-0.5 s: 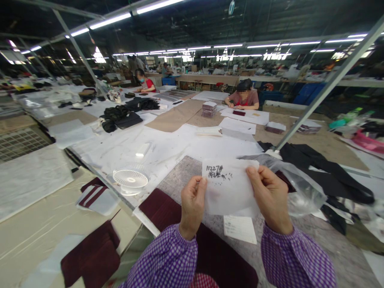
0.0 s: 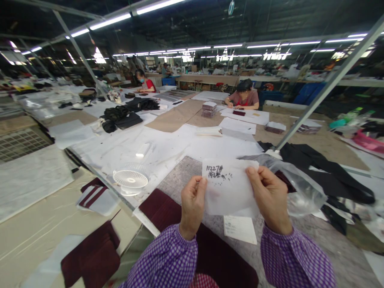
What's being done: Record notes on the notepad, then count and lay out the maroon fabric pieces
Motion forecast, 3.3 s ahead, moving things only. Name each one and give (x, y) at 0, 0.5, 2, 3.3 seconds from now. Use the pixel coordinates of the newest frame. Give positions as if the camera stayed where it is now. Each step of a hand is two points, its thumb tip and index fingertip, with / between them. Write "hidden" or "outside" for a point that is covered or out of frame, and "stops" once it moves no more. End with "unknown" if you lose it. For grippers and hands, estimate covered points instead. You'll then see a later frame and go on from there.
white paper slip with black handwriting: (230, 187) (228, 188) (186, 198) (174, 211)
left hand: (205, 178)/(208, 186) (208, 181)/(217, 182) (181, 200)/(184, 195) (171, 213)/(169, 208)
right hand: (248, 168)/(249, 179) (246, 170)/(245, 180) (251, 231)/(253, 237) (246, 211)/(242, 205)

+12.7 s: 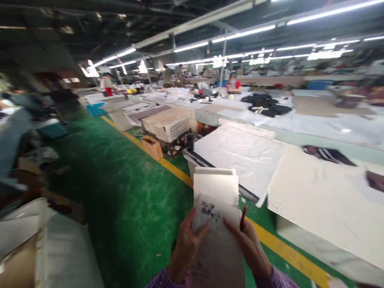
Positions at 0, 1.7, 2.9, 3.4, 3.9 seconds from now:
white paper slip with black handwriting: (217, 234) outside hidden hidden hidden
notepad with yellow cover: (217, 200) outside hidden hidden outside
red pen: (243, 218) outside hidden hidden outside
left hand: (219, 227)/(211, 211) outside unknown
right hand: (226, 221)/(218, 220) outside unknown

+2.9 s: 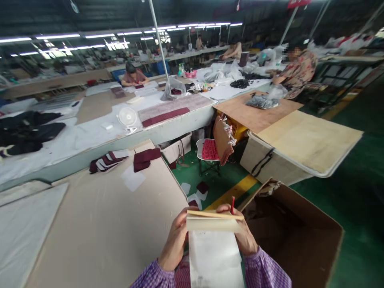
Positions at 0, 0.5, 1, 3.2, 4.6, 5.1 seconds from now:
notepad with yellow cover: (215, 240) (176, 191) (185, 157) (205, 96) hidden (217, 90)
red pen: (232, 206) (188, 167) (185, 146) (209, 97) hidden (219, 92)
left hand: (197, 220)/(197, 210) (161, 188)/(157, 189) (175, 159)/(174, 161) (176, 101)/(177, 103) (191, 105)/(193, 101) (190, 103)/(191, 100)
right hand: (224, 213)/(220, 212) (184, 166)/(179, 175) (183, 146)/(181, 156) (205, 95)/(208, 99) unknown

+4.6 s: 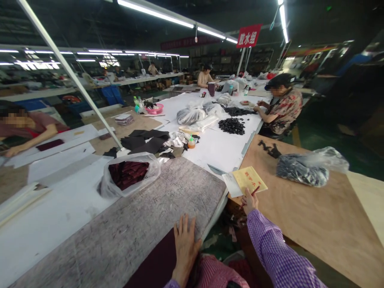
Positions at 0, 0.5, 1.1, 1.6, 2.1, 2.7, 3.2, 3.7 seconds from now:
notepad with yellow cover: hidden (242, 177) (212, 178) (218, 176) (226, 172) (241, 204) (235, 215) (235, 216)
red pen: hidden (251, 185) (224, 179) (227, 176) (235, 176) (256, 205) (249, 214) (250, 217)
left hand: (194, 236)/(194, 219) (191, 235)/(190, 219) (177, 231)/(175, 219) (187, 242)/(185, 226) (191, 242)/(188, 221) (186, 242)/(189, 224) (198, 244)/(194, 220) (190, 239)/(195, 220)

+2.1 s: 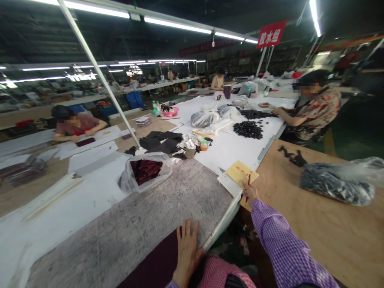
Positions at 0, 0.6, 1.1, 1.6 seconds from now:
notepad with yellow cover: (238, 178) (253, 213) (247, 225) (246, 226)
red pen: (248, 182) (271, 217) (263, 226) (263, 229)
right hand: (241, 180)/(245, 186) (261, 217)/(265, 222) (253, 229)/(258, 232) (254, 232)/(257, 234)

